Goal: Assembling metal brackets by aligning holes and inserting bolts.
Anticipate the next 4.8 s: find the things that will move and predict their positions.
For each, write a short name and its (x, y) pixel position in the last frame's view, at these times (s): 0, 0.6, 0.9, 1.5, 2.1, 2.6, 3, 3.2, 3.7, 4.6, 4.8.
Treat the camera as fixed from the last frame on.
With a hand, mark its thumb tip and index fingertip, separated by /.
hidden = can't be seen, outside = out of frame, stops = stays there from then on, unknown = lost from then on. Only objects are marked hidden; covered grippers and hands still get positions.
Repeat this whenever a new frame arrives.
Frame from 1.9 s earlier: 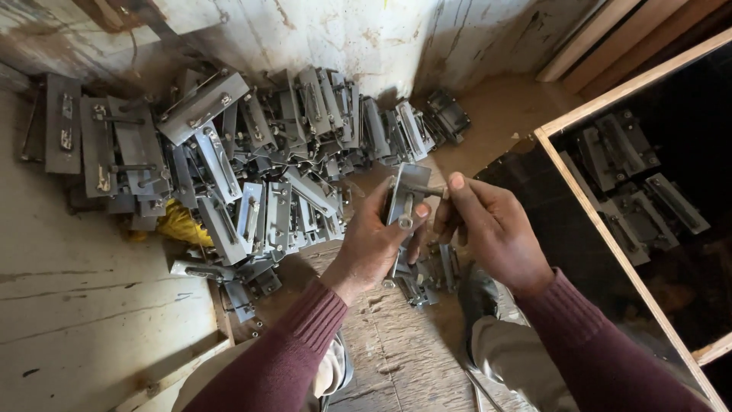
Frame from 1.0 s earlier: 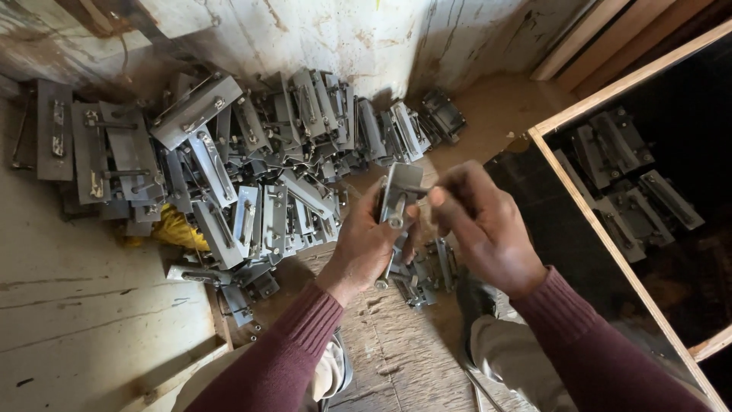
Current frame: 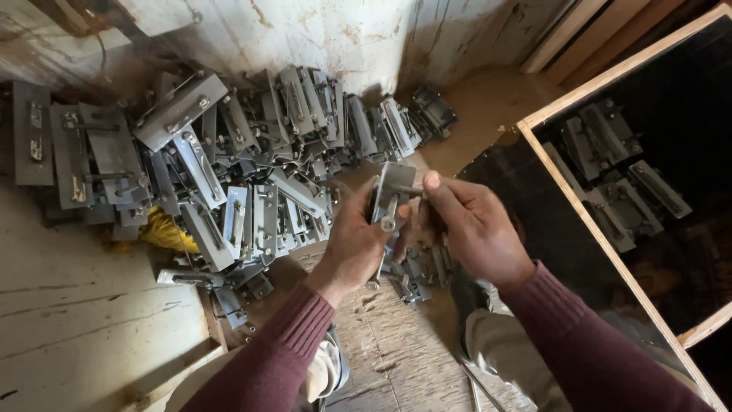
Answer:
grey metal angle bracket with bolts: (390, 211) (390, 212) (350, 209) (347, 206) (346, 206) (347, 207) (347, 204) (343, 199) (338, 196) (340, 193) (344, 192)
left hand: (410, 207)/(417, 205) (410, 210)/(416, 206) (353, 178)/(360, 175) (351, 177)/(355, 173) (351, 178)/(355, 172) (349, 179)/(354, 173) (350, 182)/(348, 171) (367, 191)/(341, 176) (361, 200)/(329, 176) (368, 185)/(335, 176) (372, 184)/(337, 174)
right hand: (427, 179)/(414, 222) (427, 175)/(410, 220) (397, 252)/(400, 235) (385, 241)/(407, 252) (383, 249)/(396, 247) (380, 257)/(398, 238) (380, 260)/(383, 231) (379, 246)/(377, 234) (387, 243)/(398, 234) (380, 247)/(396, 230) (384, 237)/(410, 242)

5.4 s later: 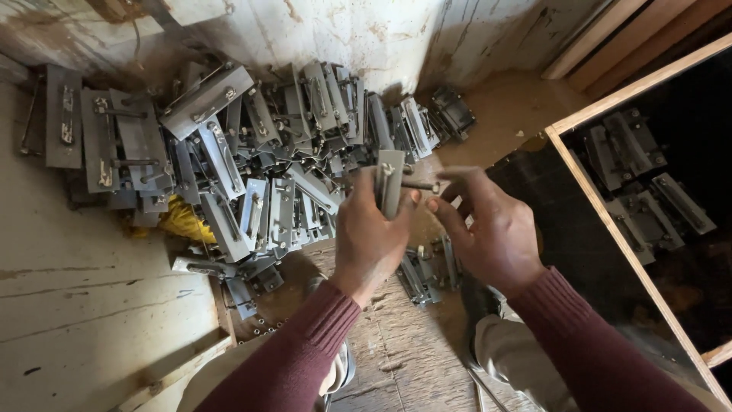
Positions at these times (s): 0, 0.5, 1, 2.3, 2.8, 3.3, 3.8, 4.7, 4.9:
grey metal angle bracket with bolts: (388, 197) (392, 198) (404, 202) (399, 201) (401, 202) (409, 210) (379, 213) (384, 210) (415, 216)
left hand: (418, 198)/(392, 184) (418, 197)/(395, 185) (431, 206)/(408, 187) (423, 201)/(402, 180) (425, 201)/(405, 183) (448, 210)/(445, 197) (382, 172)/(373, 175) (385, 169)/(390, 172) (407, 178)/(420, 173)
right hand: (430, 199)/(443, 181) (438, 199)/(443, 224) (447, 184)/(446, 239) (449, 186)/(446, 229) (456, 195)/(447, 229) (462, 170)/(447, 224) (412, 243)/(419, 220) (430, 199)/(419, 242) (436, 198)/(404, 213)

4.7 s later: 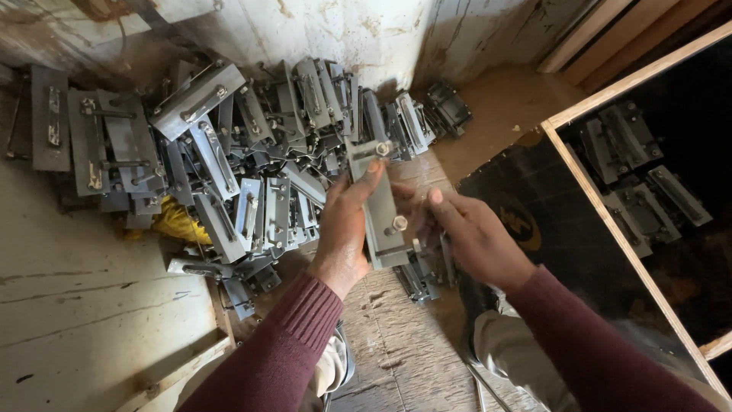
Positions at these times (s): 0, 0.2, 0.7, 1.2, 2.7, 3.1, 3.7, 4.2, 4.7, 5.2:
grey metal angle bracket with bolts: (380, 206) (411, 211) (449, 222) (444, 257) (447, 266) stops
grey metal angle bracket with bolts: (287, 104) (287, 104) (287, 104) (287, 104) (291, 81) (365, 198) (438, 259) (441, 276) (437, 261) (442, 267)
left hand: (379, 164)/(385, 168) (402, 173)/(415, 168) (383, 192)/(382, 185) (372, 198)/(372, 188) (293, 161)/(309, 169) (350, 155)/(379, 156) (399, 176)/(451, 218) (437, 201)/(459, 232) (435, 197)/(453, 231) (444, 210)/(456, 240)
right hand: (425, 193)/(414, 237) (431, 192)/(399, 209) (453, 216)/(457, 208) (436, 270)/(442, 269) (315, 88)/(327, 105) (374, 195)/(380, 209) (454, 210)/(464, 178) (453, 223)/(454, 222) (457, 224)/(466, 208) (475, 213)/(470, 244)

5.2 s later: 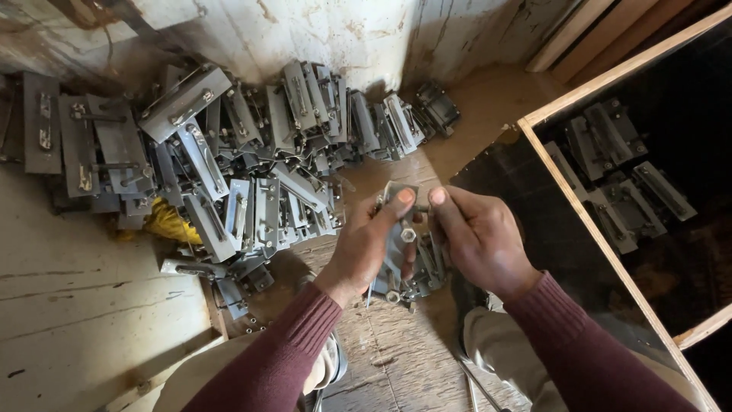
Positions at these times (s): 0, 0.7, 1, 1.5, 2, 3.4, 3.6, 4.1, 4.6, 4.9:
grey metal angle bracket with bolts: (393, 241) (393, 243) (393, 242) (355, 219) (353, 220) (355, 212) (355, 213) (359, 215) (355, 215) (377, 201)
left hand: (406, 193)/(421, 223) (407, 194)/(423, 221) (408, 193)/(426, 220) (326, 155)/(364, 182) (331, 155)/(367, 184) (324, 161)/(363, 177) (328, 159)/(363, 177) (340, 163)/(371, 180) (356, 170)/(366, 175) (397, 197)/(385, 194)
right hand: (436, 196)/(434, 226) (424, 207)/(422, 212) (443, 192)/(431, 236) (393, 288)/(393, 238) (379, 264)/(388, 253) (396, 254)/(401, 245) (393, 262)/(403, 244) (398, 246)/(407, 264) (406, 223)/(412, 214) (406, 209)/(415, 188)

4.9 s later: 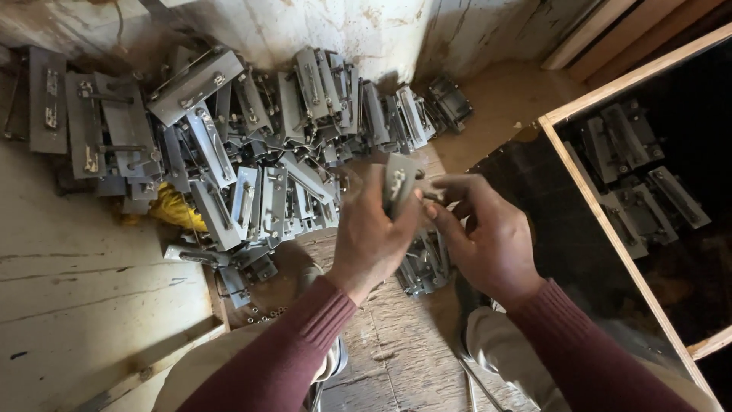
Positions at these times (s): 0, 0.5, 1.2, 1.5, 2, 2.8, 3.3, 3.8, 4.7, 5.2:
grey metal angle bracket with bolts: (397, 197) (394, 198) (397, 200) (403, 202) (402, 201) (365, 198) (368, 198) (372, 201) stops
left hand: (415, 193)/(401, 189) (412, 197)/(400, 185) (415, 200)/(404, 188) (422, 202)/(410, 187) (419, 205)/(406, 188) (383, 175)/(370, 177) (389, 175)/(372, 177) (394, 175)/(379, 175) (403, 170)/(375, 166) (408, 172)/(383, 169)
right hand: (424, 206)/(434, 184) (426, 209)/(439, 192) (427, 198)/(435, 207) (443, 185)/(432, 233) (435, 196)/(434, 215) (412, 253)/(415, 227) (404, 241)/(424, 236) (408, 241)/(432, 244) (414, 249)/(415, 226) (413, 233)/(437, 250)

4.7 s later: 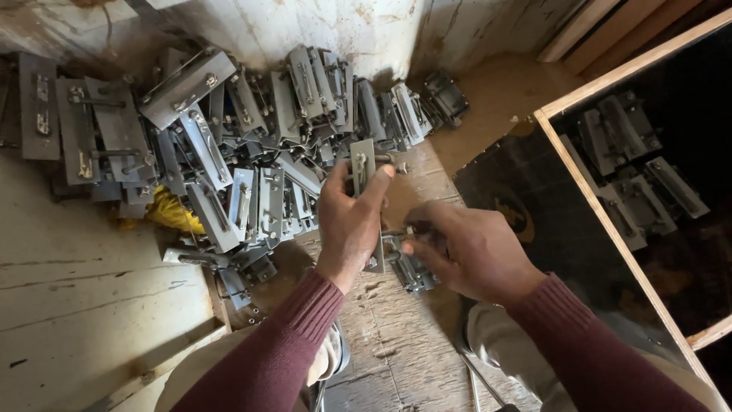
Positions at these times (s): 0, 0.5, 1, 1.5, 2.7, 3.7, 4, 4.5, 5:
grey metal angle bracket with bolts: (366, 199) (370, 202) (366, 206) (373, 212) (399, 221) (451, 250) (445, 250) hidden hidden
left hand: (396, 169)/(369, 166) (402, 171)/(377, 168) (382, 166)/(375, 175) (373, 164)/(379, 178) (367, 163)/(399, 167) (285, 162)/(309, 170) (301, 165)/(321, 170) (285, 168)/(292, 162) (278, 161)/(293, 159)
right hand: (410, 248)/(410, 225) (408, 232)/(434, 248) (393, 271)/(395, 221) (393, 264)/(398, 220) (420, 192)/(402, 194) (451, 264)/(455, 259) (442, 236)/(445, 244) (316, 133)/(330, 131) (288, 119)/(308, 121)

